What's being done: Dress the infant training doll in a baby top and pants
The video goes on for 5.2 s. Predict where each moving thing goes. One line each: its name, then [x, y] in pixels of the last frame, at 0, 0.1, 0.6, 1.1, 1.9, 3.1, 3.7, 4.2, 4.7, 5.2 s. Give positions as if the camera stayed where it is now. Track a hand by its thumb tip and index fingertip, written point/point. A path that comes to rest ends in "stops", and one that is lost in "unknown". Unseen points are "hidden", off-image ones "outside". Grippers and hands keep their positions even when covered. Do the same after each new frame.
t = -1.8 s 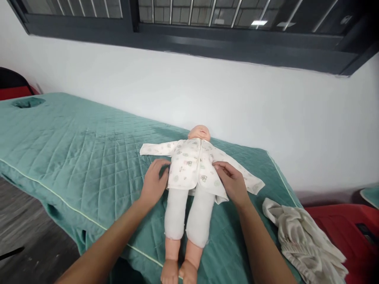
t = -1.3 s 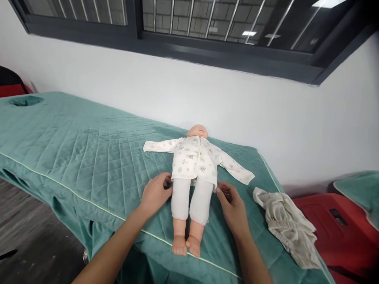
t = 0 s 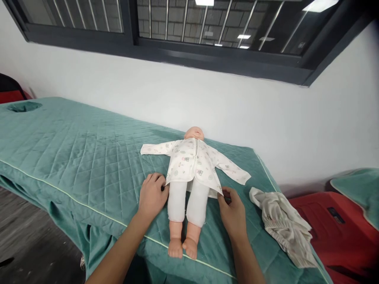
white patterned baby top: [192, 163] [192, 163] [192, 163] [193, 161] [192, 161] [192, 160] [193, 161] [196, 155] stops
infant training doll: [190, 177] [190, 177] [190, 177] [190, 177] [190, 177] [190, 177] [190, 177] [194, 169] stops
left hand: [166, 183]/[165, 188] [166, 184]/[165, 188] [165, 183]/[166, 187] [165, 182]/[167, 185] [166, 181]/[166, 185] [165, 180]/[166, 184] [168, 158]/[172, 158] [185, 144]/[189, 144] [185, 144]/[189, 145] [177, 142]/[184, 144]
right hand: [219, 192]/[218, 188] [219, 192]/[218, 188] [229, 173]/[221, 172] [237, 162]/[238, 161] [203, 141]/[204, 147] [203, 178]/[200, 177] [224, 168]/[224, 167] [216, 154]/[214, 151] [223, 155]/[217, 152] [224, 157]/[221, 154]

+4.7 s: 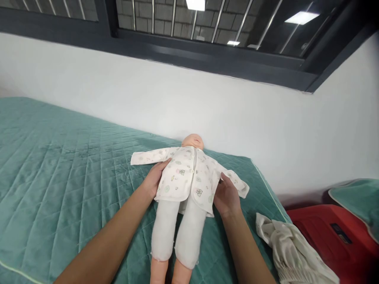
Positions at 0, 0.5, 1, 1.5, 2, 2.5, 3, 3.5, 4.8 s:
left hand: [174, 160]/[179, 161] [164, 156]/[172, 158] unknown
right hand: [219, 173]/[212, 169] [221, 175]/[217, 171] [237, 181]/[237, 176] [249, 186]/[250, 179] [242, 187]/[256, 179] [210, 217]/[218, 202] [212, 216]/[213, 206] [216, 221]/[216, 209] [194, 206]/[187, 187]

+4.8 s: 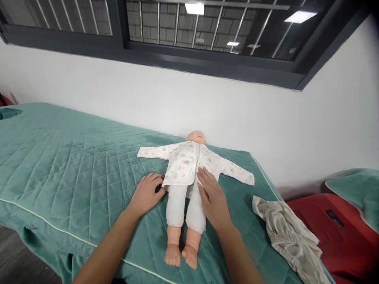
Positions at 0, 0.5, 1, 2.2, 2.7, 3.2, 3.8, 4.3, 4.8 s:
white patterned baby top: [192, 164] [187, 163] [184, 162] [194, 165] [200, 174] [178, 222] stops
white patterned baby pants: [289, 236] [289, 236] [289, 236] [289, 236] [283, 226] [285, 257] hidden hidden hidden
left hand: [165, 186]/[165, 187] [165, 185]/[165, 186] [164, 185]/[166, 180] [149, 164]/[147, 167] [151, 170]/[144, 166] [155, 198]/[158, 196] unknown
right hand: [200, 186]/[194, 171] [205, 161]/[203, 157] unknown

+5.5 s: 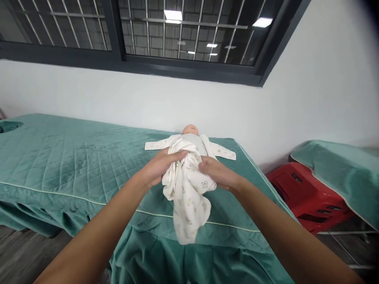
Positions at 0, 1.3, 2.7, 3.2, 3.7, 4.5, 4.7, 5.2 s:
infant training doll: [190, 142] [190, 142] [190, 142] [190, 142] [191, 146] stops
white patterned baby pants: [187, 186] [197, 200] [191, 214] [195, 216] [196, 204] [193, 179] [191, 180] [188, 173]
left hand: [190, 153]/[193, 150] [195, 160]/[200, 160] [203, 195]/[201, 196] [212, 196]/[208, 196] [210, 181]/[211, 179] [204, 154]/[200, 158] [196, 156]/[195, 158] [186, 156]/[188, 157]
right hand: [194, 162]/[185, 163] [199, 180]/[187, 172] [203, 196]/[197, 193] unknown

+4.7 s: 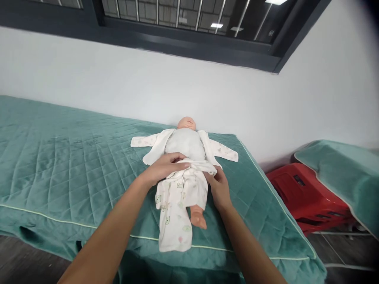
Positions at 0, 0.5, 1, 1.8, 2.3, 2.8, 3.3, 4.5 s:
white patterned baby pants: [182, 195] [178, 192] [181, 188] [182, 186] [183, 184] [178, 187] [183, 186] [187, 216]
left hand: [191, 163]/[189, 163] [177, 162]/[180, 160] [177, 160]/[177, 158] [178, 164]/[179, 158] [177, 172]/[182, 157] [176, 162]/[175, 159] [178, 173]/[182, 165] [178, 227]/[174, 215]
right hand: [204, 171]/[205, 168] [180, 163]/[184, 165] [184, 165]/[182, 161] [183, 162]/[178, 159] [184, 159]/[184, 157] [177, 181]/[170, 172] [181, 164]/[176, 160] [178, 192]/[177, 188]

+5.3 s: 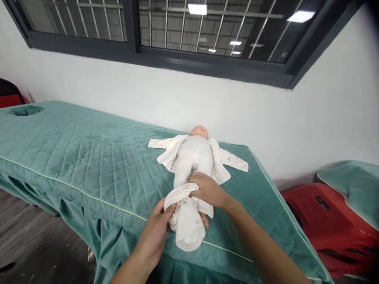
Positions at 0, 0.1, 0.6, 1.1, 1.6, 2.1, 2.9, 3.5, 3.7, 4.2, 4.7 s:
white patterned baby pants: [188, 214] [188, 212] [183, 200] [186, 189] [187, 186] [190, 183] [190, 179] [191, 180] [191, 179] [191, 182] [191, 182]
left hand: [178, 201]/[179, 196] [178, 198]/[179, 194] [176, 184]/[175, 182] [176, 167]/[176, 171] [179, 162]/[179, 163] [181, 165]/[180, 165] [192, 156]/[188, 160] [184, 151]/[180, 156] [183, 152]/[179, 157] [182, 155]/[181, 159] [180, 159]/[182, 159]
right hand: [186, 191]/[189, 191] [187, 190]/[189, 190] [187, 186]/[185, 183] [189, 173]/[188, 174] [191, 168]/[193, 170] [198, 158]/[196, 162] [197, 162]/[197, 159] [210, 166]/[208, 164] [212, 161]/[212, 159] [209, 163]/[211, 160] [212, 171]/[212, 170]

